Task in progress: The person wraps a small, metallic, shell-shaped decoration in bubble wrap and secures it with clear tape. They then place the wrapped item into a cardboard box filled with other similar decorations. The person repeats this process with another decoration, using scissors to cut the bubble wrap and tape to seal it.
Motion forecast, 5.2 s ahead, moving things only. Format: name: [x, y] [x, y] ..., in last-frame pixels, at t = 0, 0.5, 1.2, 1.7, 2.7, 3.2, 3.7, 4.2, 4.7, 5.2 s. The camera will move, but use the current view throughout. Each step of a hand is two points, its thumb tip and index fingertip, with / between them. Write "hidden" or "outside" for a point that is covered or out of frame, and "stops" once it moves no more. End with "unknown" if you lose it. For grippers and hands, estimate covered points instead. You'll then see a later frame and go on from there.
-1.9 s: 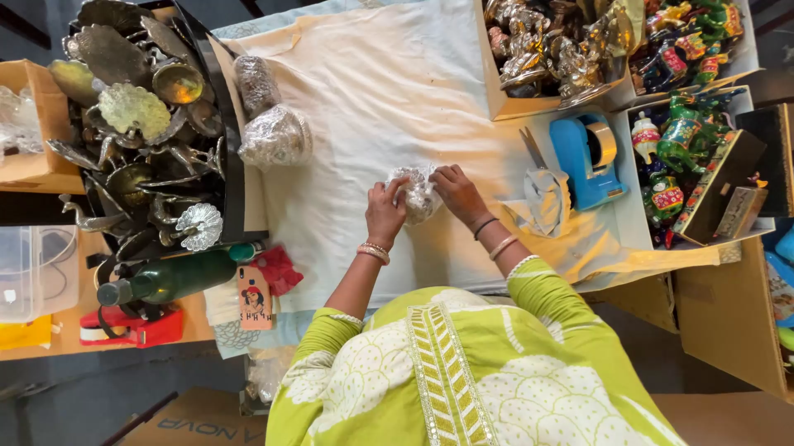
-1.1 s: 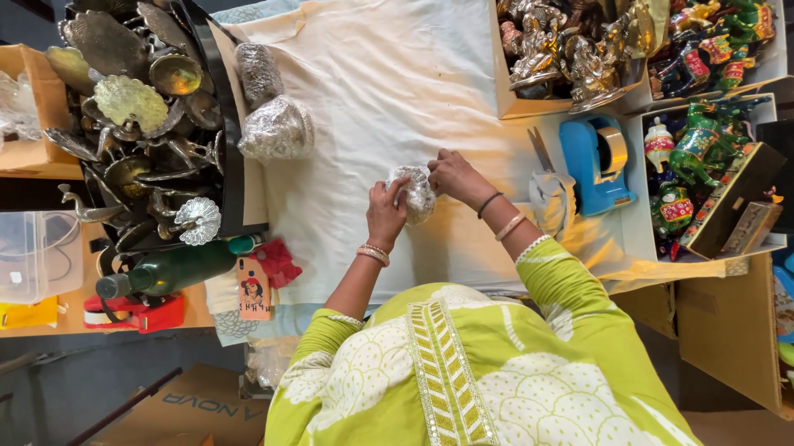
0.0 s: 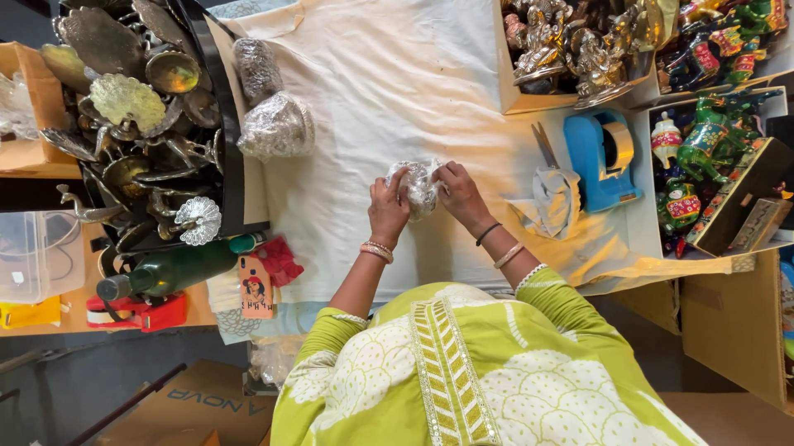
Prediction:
bubble-wrapped shell-shaped decoration: [416, 188] [417, 188] [418, 188] [421, 183] [429, 186] [431, 188] stops
piece of clear tape: hidden hidden hidden hidden hidden hidden hidden [627, 185] [623, 205] [571, 232]
left hand: [404, 189]/[407, 167] [404, 189]/[403, 172] [406, 193]/[414, 182] [409, 187]/[414, 188] [416, 190]/[430, 184] [414, 190]/[431, 179] [418, 195]/[434, 184] [421, 200]/[438, 186] [421, 200]/[438, 187] [425, 204]/[439, 187]
right hand: [440, 189]/[435, 180] [424, 187]/[430, 182] [429, 186]/[430, 180] [431, 184]/[431, 176] [467, 183]/[473, 174] [538, 215]/[532, 203] [633, 177]/[640, 171] [634, 178]/[634, 183] [628, 205]/[635, 202] [581, 227]/[582, 228]

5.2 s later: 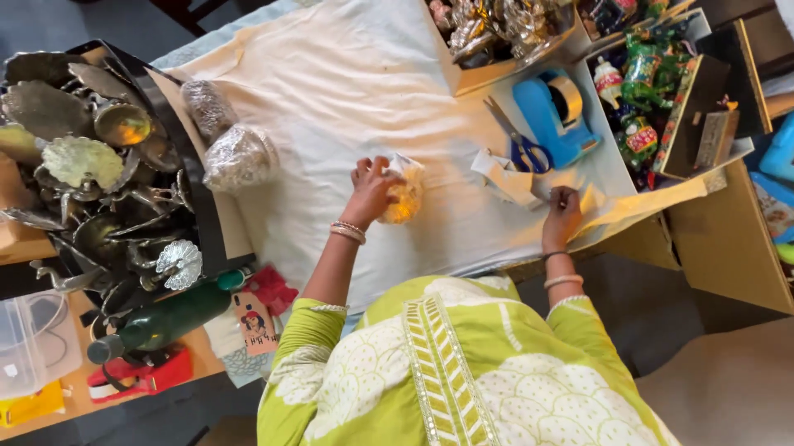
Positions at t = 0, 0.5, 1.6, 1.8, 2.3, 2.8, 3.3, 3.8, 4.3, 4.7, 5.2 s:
bubble-wrapped shell-shaped decoration: [399, 191] [397, 190] [393, 195] [393, 195] [386, 197] [384, 197] [386, 194] [381, 197] stops
piece of clear tape: [546, 198] [404, 186] hidden hidden hidden hidden hidden hidden hidden hidden hidden
piece of clear tape: hidden hidden hidden hidden hidden hidden hidden hidden hidden [576, 149] [578, 172]
left hand: [396, 202]/[405, 183] [395, 198]/[403, 179] [390, 201]/[397, 179] [391, 202]/[395, 180] [384, 206]/[390, 179] [384, 200]/[381, 173] [383, 198]/[384, 184] [378, 201]/[379, 183] [379, 203]/[371, 174] stops
right hand: [555, 191]/[556, 192] [409, 187]/[414, 185] [408, 194]/[407, 181] [406, 190]/[402, 178] [406, 186]/[405, 178] [395, 198]/[386, 181] [454, 169]/[452, 161] [564, 145]/[571, 131] [572, 158]/[575, 154] [581, 148]/[585, 149] [585, 172]/[586, 173]

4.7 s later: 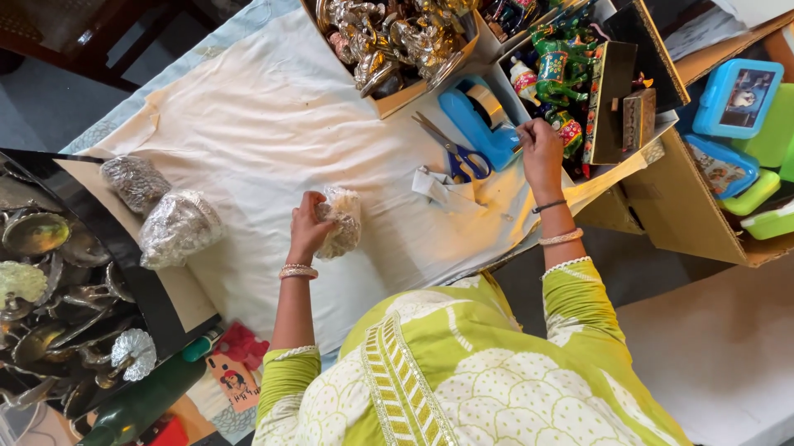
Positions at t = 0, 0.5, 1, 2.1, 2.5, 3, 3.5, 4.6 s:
piece of clear tape: [514, 131] [523, 152] [528, 150] [433, 188] [336, 205] hidden hidden hidden
left hand: [335, 225]/[323, 200] [335, 222]/[322, 199] [339, 224]/[324, 200] [343, 221]/[330, 198] [342, 220]/[331, 198] [343, 220]/[333, 200] [343, 219]/[332, 199] [299, 218]/[316, 221]
right hand: [518, 130]/[523, 130] [531, 151]/[531, 151] [533, 150]/[533, 154] [429, 189]/[432, 186] [336, 207]/[341, 203] [339, 207]/[332, 199] [342, 204]/[341, 203] [365, 211]/[356, 206]

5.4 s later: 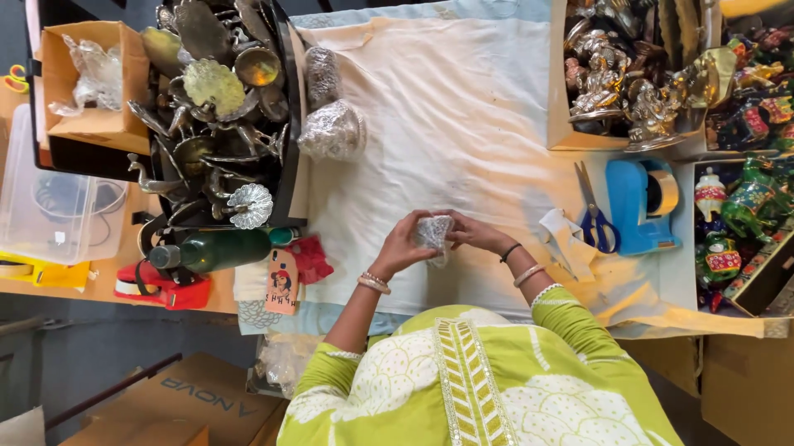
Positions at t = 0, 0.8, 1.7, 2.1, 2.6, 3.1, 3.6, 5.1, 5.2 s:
bubble-wrapped shell-shaped decoration: [434, 235] [318, 177] [319, 189] stops
metal peacock figurine with scalloped tail: [202, 30] [202, 30] [202, 30] [202, 30] [202, 30] [183, 24] outside [470, 248] [478, 251]
small white wiping cloth: [567, 243] [567, 243] [567, 243] [567, 243] [567, 243] [567, 243] [567, 243] [495, 228] [503, 227]
left hand: [438, 253]/[430, 216] [334, 180]/[300, 169] [316, 199]/[302, 203] [329, 222]/[319, 215] [242, 150]/[237, 147] [177, 27]/[170, 28] [96, 11]/[109, 14] [465, 223]/[471, 207] [459, 218]/[473, 205]
right hand: [443, 234]/[434, 218] [475, 227]/[472, 206] [479, 223]/[473, 207] [479, 217]/[471, 201] [483, 215]/[478, 199] [486, 219]/[481, 205] [490, 223]/[486, 208] [484, 237]/[493, 216] [488, 229]/[492, 219]

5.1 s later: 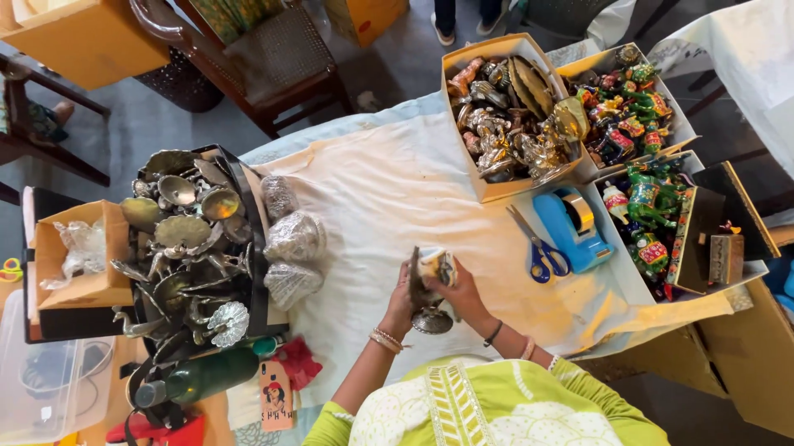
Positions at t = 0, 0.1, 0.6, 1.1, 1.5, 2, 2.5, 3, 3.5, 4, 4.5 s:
metal peacock figurine with scalloped tail: [424, 292] [430, 293] [436, 300] [417, 283] [412, 273] [411, 250] [417, 220] [395, 222] stops
small white wiping cloth: [435, 266] [443, 265] [425, 260] [462, 284] [441, 294] [480, 281] [489, 279] [491, 277] [473, 264] [491, 263] [498, 262]
left hand: [416, 274]/[418, 259] [407, 269]/[417, 256] [409, 271]/[431, 269] [395, 268]/[416, 247] [391, 265]/[414, 248] [392, 242]/[404, 228] [408, 213]/[412, 204] [392, 247]/[388, 238] [362, 400]/[362, 402] outside outside
right hand: [431, 278]/[434, 259] [434, 271]/[435, 262] [431, 269]/[424, 251] [464, 292]/[457, 276] [435, 313]/[417, 303] [480, 274]/[471, 263] [487, 287]/[484, 275] [489, 285]/[485, 273] [475, 278]/[471, 265] [441, 284]/[432, 275] [490, 276]/[487, 264]

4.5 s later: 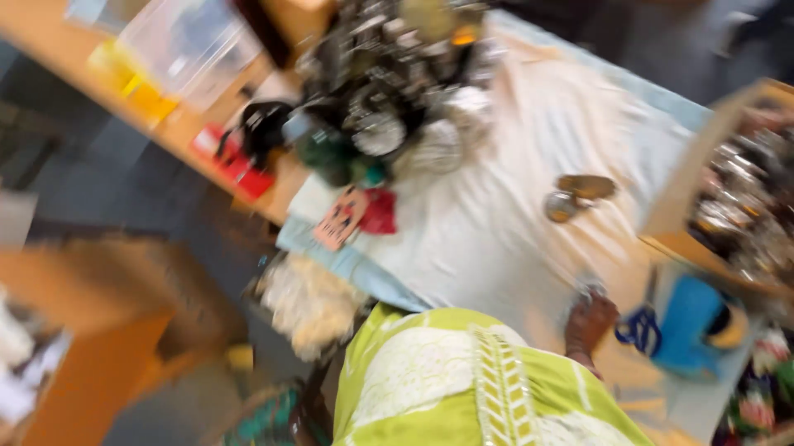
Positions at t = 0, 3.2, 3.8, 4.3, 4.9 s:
small white wiping cloth: [591, 289] [641, 303] [556, 261] [565, 249] [564, 259]
left hand: [357, 338]/[354, 335] [346, 329]/[339, 334] [338, 296]/[337, 300] [318, 273]/[306, 272] [311, 273]/[309, 275]
right hand: [573, 293]/[580, 282] [610, 298]/[621, 292] [550, 275]/[556, 253] [553, 267]/[561, 250] [494, 243]/[488, 236]

